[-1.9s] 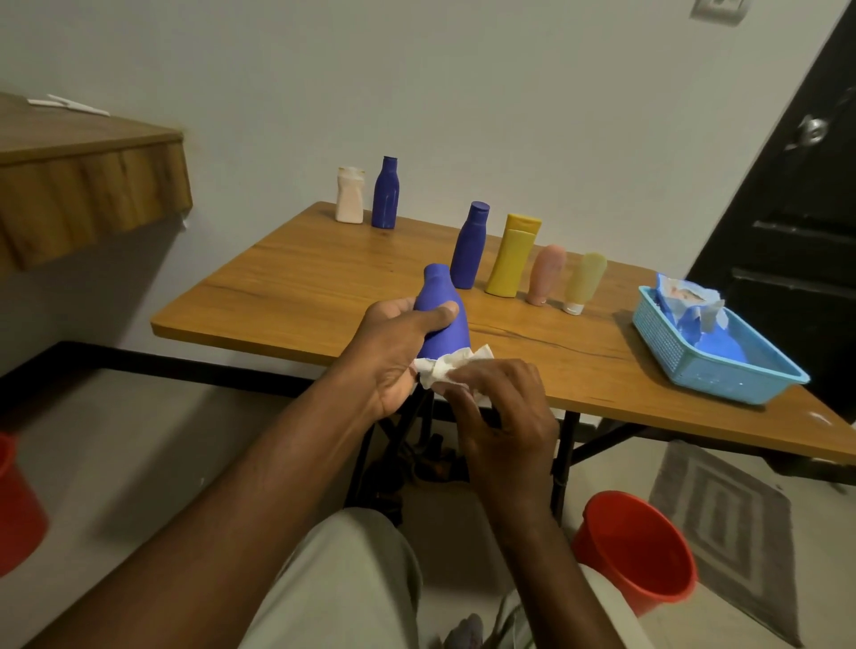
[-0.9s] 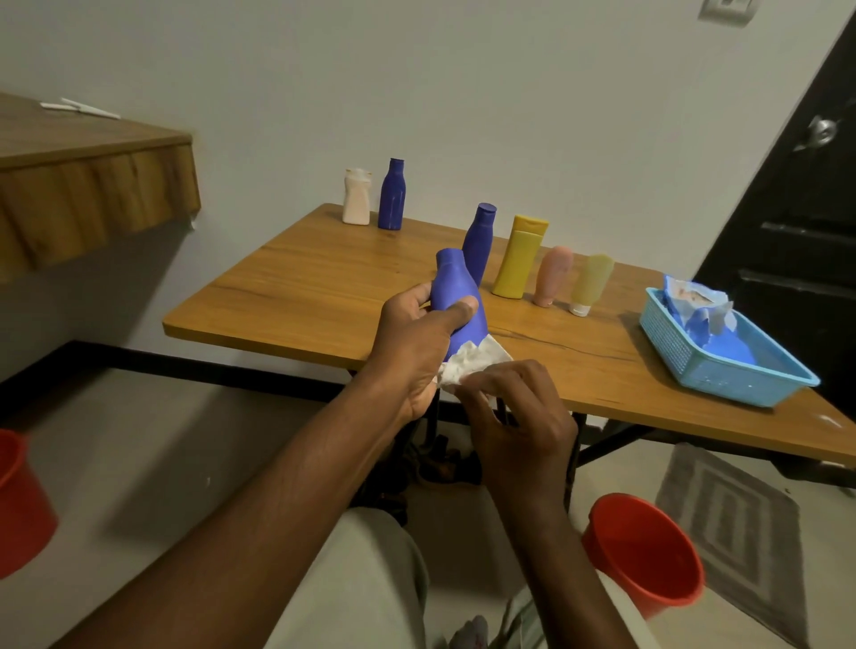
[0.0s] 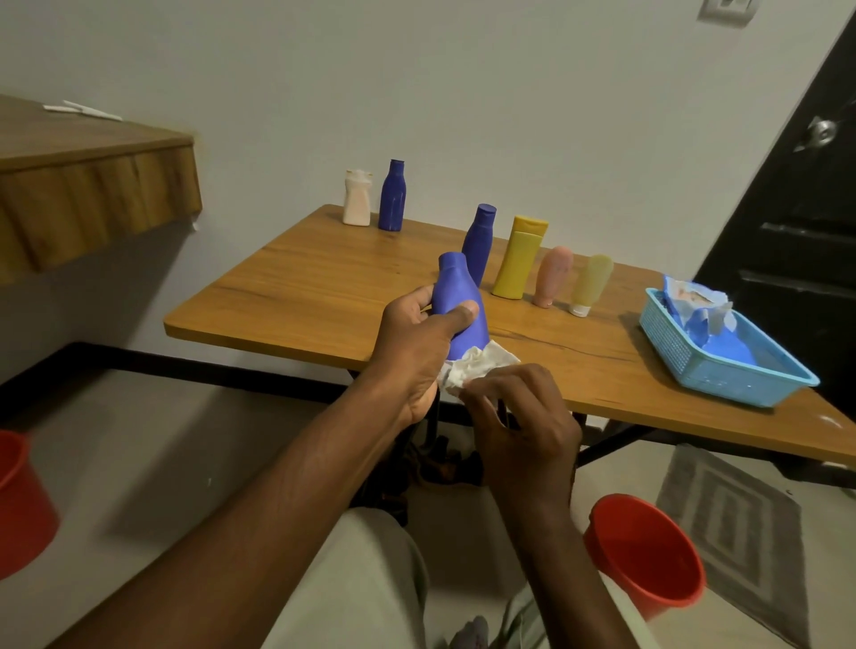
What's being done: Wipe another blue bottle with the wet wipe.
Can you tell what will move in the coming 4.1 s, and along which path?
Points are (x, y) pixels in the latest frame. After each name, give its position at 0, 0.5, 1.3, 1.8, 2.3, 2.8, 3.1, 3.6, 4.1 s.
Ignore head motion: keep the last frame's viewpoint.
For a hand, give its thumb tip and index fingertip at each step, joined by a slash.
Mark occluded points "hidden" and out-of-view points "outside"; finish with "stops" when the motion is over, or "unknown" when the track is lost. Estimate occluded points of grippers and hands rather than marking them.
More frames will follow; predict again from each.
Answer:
blue plastic bottle: (461, 314) (472, 316) (492, 342) (484, 338) (480, 330) (454, 300) (444, 264) (439, 222) (440, 238)
white wet wipe: (475, 365) (483, 342) (505, 311) (465, 362) (481, 344) (482, 298) (464, 293) (465, 268) (460, 284)
left hand: (476, 308)/(467, 288) (481, 298)/(483, 285) (482, 311)/(504, 294) (471, 309)/(493, 303) (486, 303)/(498, 311) (450, 276)/(467, 273) (441, 242)/(446, 242) (435, 211)/(430, 200) (436, 235)/(428, 219)
right hand: (471, 386)/(475, 392) (481, 370)/(477, 349) (509, 333)/(503, 308) (476, 384)/(465, 362) (490, 364)/(481, 340) (488, 310)/(466, 303) (468, 293)/(465, 285) (464, 266)/(467, 261) (463, 278)/(464, 275)

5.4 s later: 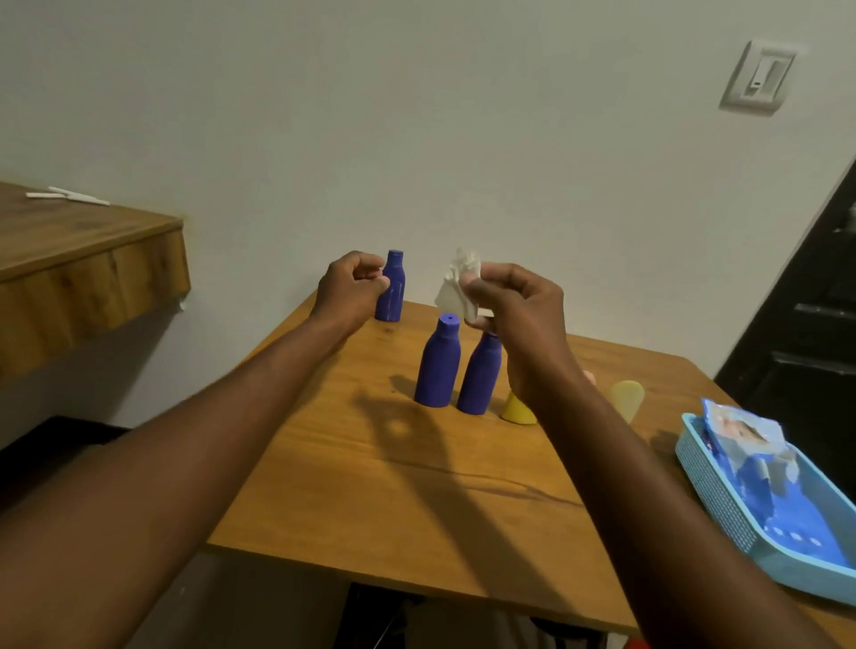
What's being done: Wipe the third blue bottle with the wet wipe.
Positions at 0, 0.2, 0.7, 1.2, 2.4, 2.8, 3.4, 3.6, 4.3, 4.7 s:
blue plastic bottle: (392, 288) (392, 288) (390, 297) (388, 279) (458, 460) (460, 461) (453, 458) (449, 462) (435, 460) (452, 458)
white wet wipe: (459, 286) (442, 235) (427, 242) (424, 248) (474, 496) (464, 510) (462, 521) (475, 484) (451, 459) (481, 483)
left hand: (382, 279)/(380, 260) (384, 255)/(376, 235) (408, 267)/(400, 254) (397, 264)/(388, 256) (475, 396)/(466, 394) (485, 411)/(468, 405) (462, 426)/(455, 431) (454, 429)/(448, 441) (440, 428)/(444, 433) (446, 426)/(449, 432)
right hand: (469, 279)/(469, 274) (452, 235)/(450, 231) (439, 243)/(441, 238) (435, 252)/(437, 247) (466, 554)/(462, 497) (447, 554)/(454, 510) (470, 535)/(471, 506) (484, 503)/(475, 478) (453, 478)/(446, 452) (493, 495)/(479, 474)

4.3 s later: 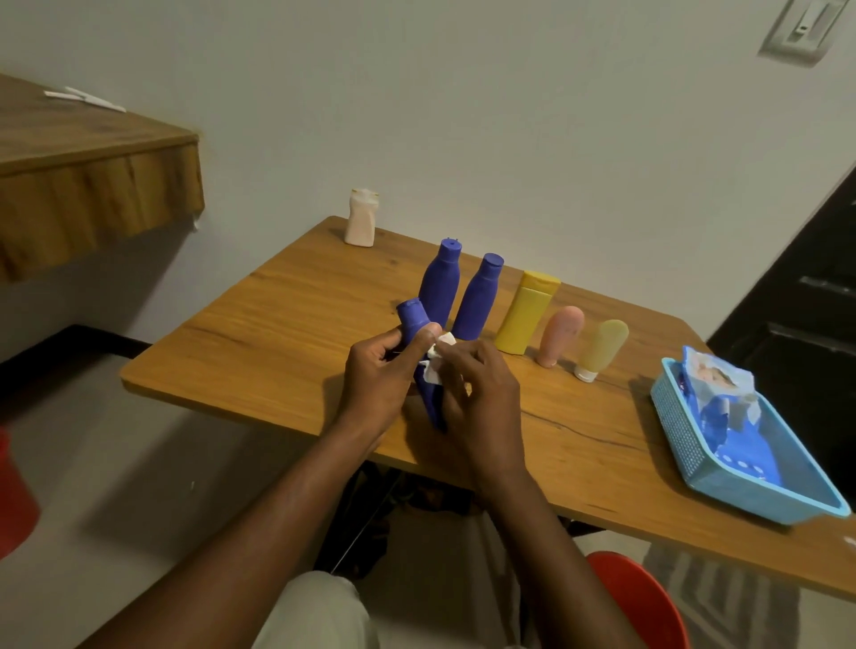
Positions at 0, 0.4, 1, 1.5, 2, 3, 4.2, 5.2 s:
blue plastic bottle: (425, 364) (440, 363) (439, 366) (443, 369) (441, 364) (432, 367) stops
white wet wipe: (439, 357) (464, 386) (472, 398) (478, 410) (442, 407) (447, 363) (445, 374) (450, 371)
right hand: (439, 372)/(435, 353) (474, 397)/(463, 377) (481, 411)/(471, 385) (479, 433)/(473, 400) (437, 442)/(435, 408) (451, 362)/(447, 351) (432, 373)/(442, 349) (443, 372)/(442, 361)

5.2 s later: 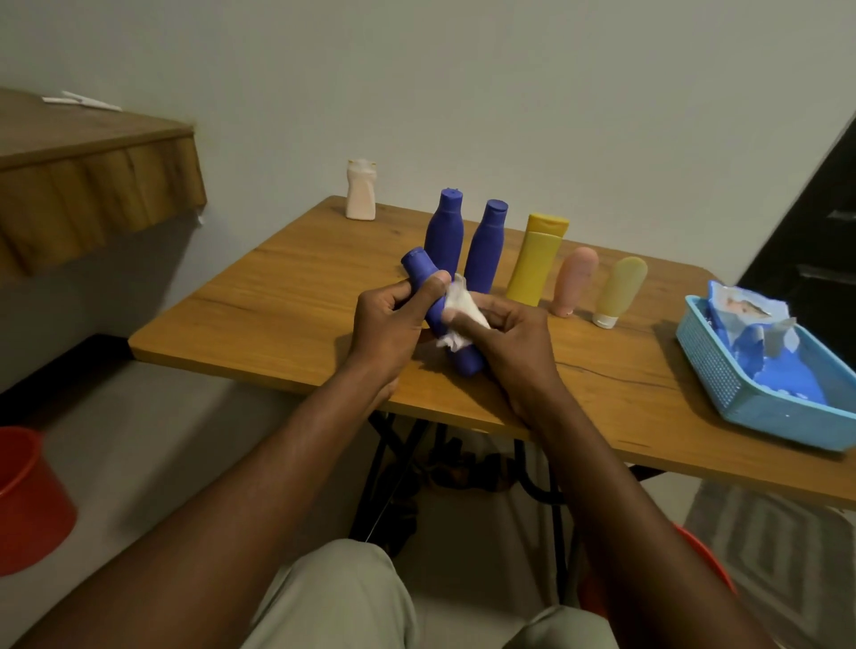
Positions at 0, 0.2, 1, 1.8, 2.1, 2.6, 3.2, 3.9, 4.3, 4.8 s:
blue plastic bottle: (443, 312) (442, 312) (431, 298) (436, 304) (435, 301) (446, 304) (458, 306) (459, 304) (466, 309) (445, 306)
white wet wipe: (460, 313) (466, 316) (455, 322) (474, 314) (480, 302) (469, 307) (456, 246) (473, 272) (482, 287) (449, 333)
left hand: (440, 279)/(443, 297) (440, 278)/(444, 291) (429, 269)/(430, 288) (429, 275)/(431, 283) (417, 269)/(428, 281) (449, 283)/(446, 272) (454, 286)/(457, 268) (458, 291)/(456, 263) (456, 294)/(449, 265) (448, 276)/(465, 301)
right hand: (452, 313)/(451, 305) (449, 320)/(451, 299) (445, 331)/(459, 287) (475, 312)/(468, 303) (491, 296)/(467, 300) (476, 301)/(472, 282) (460, 235)/(447, 267) (478, 264)/(457, 278) (492, 300)/(497, 266) (453, 342)/(448, 317)

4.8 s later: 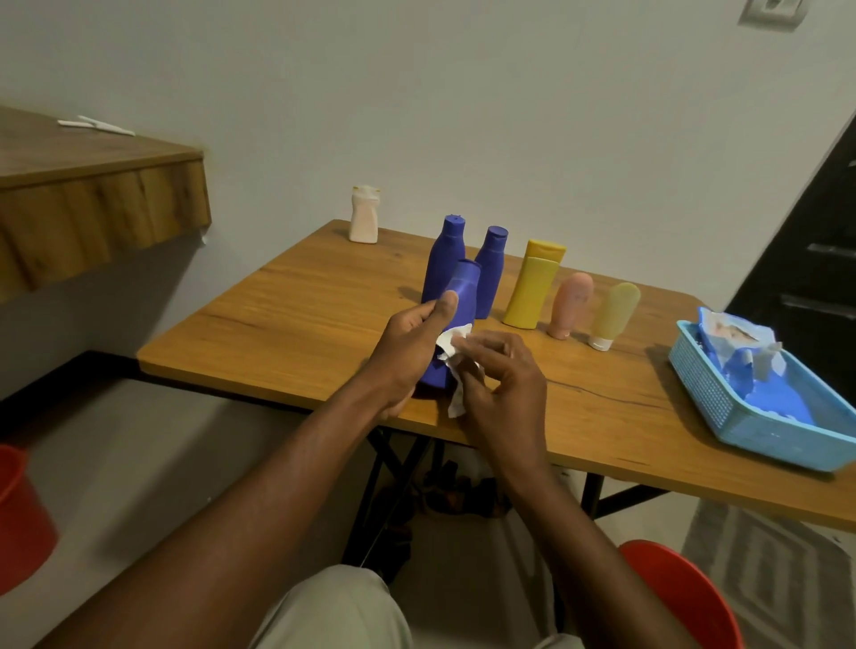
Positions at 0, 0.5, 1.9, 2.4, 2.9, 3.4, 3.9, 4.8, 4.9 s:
blue plastic bottle: (449, 325) (448, 332) (438, 329) (439, 328) (436, 327) (429, 342) (443, 335) (446, 326) (443, 326)
white wet wipe: (453, 351) (461, 301) (420, 369) (421, 367) (448, 364) (445, 292) (465, 275) (471, 279) (464, 283)
left hand: (452, 296)/(468, 320) (446, 302)/(464, 312) (424, 297)/(439, 310) (426, 298)/(446, 316) (422, 296)/(449, 313) (437, 307)/(461, 303) (448, 303)/(466, 291) (434, 295)/(448, 287) (428, 292)/(437, 276)
right hand: (457, 359)/(453, 335) (475, 331)/(460, 303) (422, 402)/(416, 373) (430, 400)/(423, 370) (455, 383)/(444, 361) (431, 324)/(454, 281) (448, 283)/(457, 260) (464, 282)/(432, 300) (458, 289)/(434, 283)

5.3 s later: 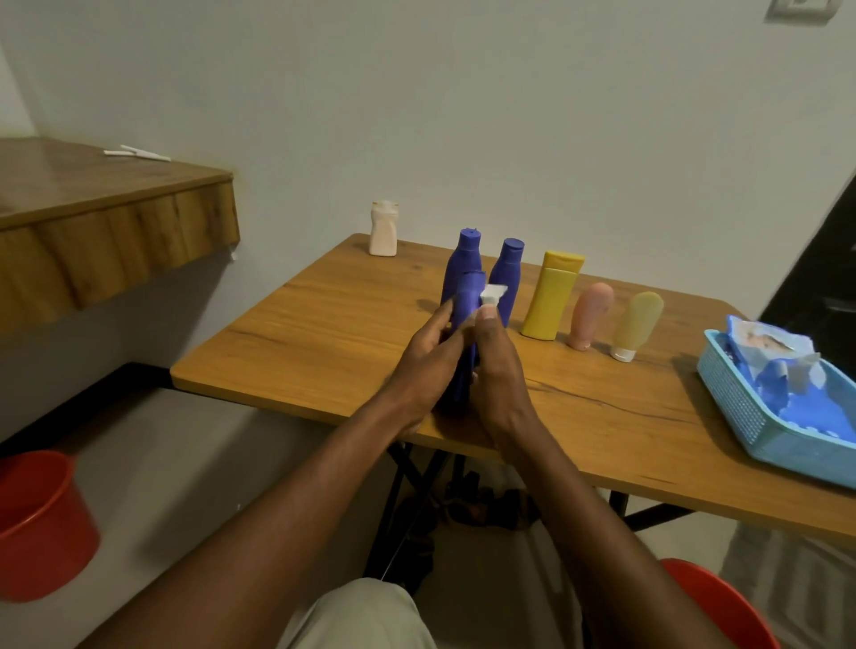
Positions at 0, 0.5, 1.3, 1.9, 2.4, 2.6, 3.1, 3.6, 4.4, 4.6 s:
blue plastic bottle: (463, 343) (464, 349) (462, 346) (454, 343) (458, 336) (454, 336) (463, 336) (469, 339) (458, 328) (453, 326)
white wet wipe: (492, 296) (481, 299) (495, 296) (474, 301) (487, 306) (481, 307) (476, 291) (503, 302) (481, 341) (473, 345)
left hand: (479, 316)/(480, 292) (469, 313)/(488, 304) (464, 314)/(479, 308) (465, 314)/(483, 317) (448, 311)/(469, 308) (446, 303)/(462, 294) (475, 326)/(459, 281) (487, 354)/(473, 289) (480, 314)/(451, 284) (469, 310)/(473, 297)
right hand: (476, 302)/(452, 292) (480, 302)/(489, 279) (471, 300)/(462, 301) (453, 312)/(482, 282) (471, 307)/(467, 293) (460, 308)/(479, 280) (481, 304)/(483, 272) (505, 324)/(509, 293) (494, 323)/(470, 317) (482, 317)/(452, 331)

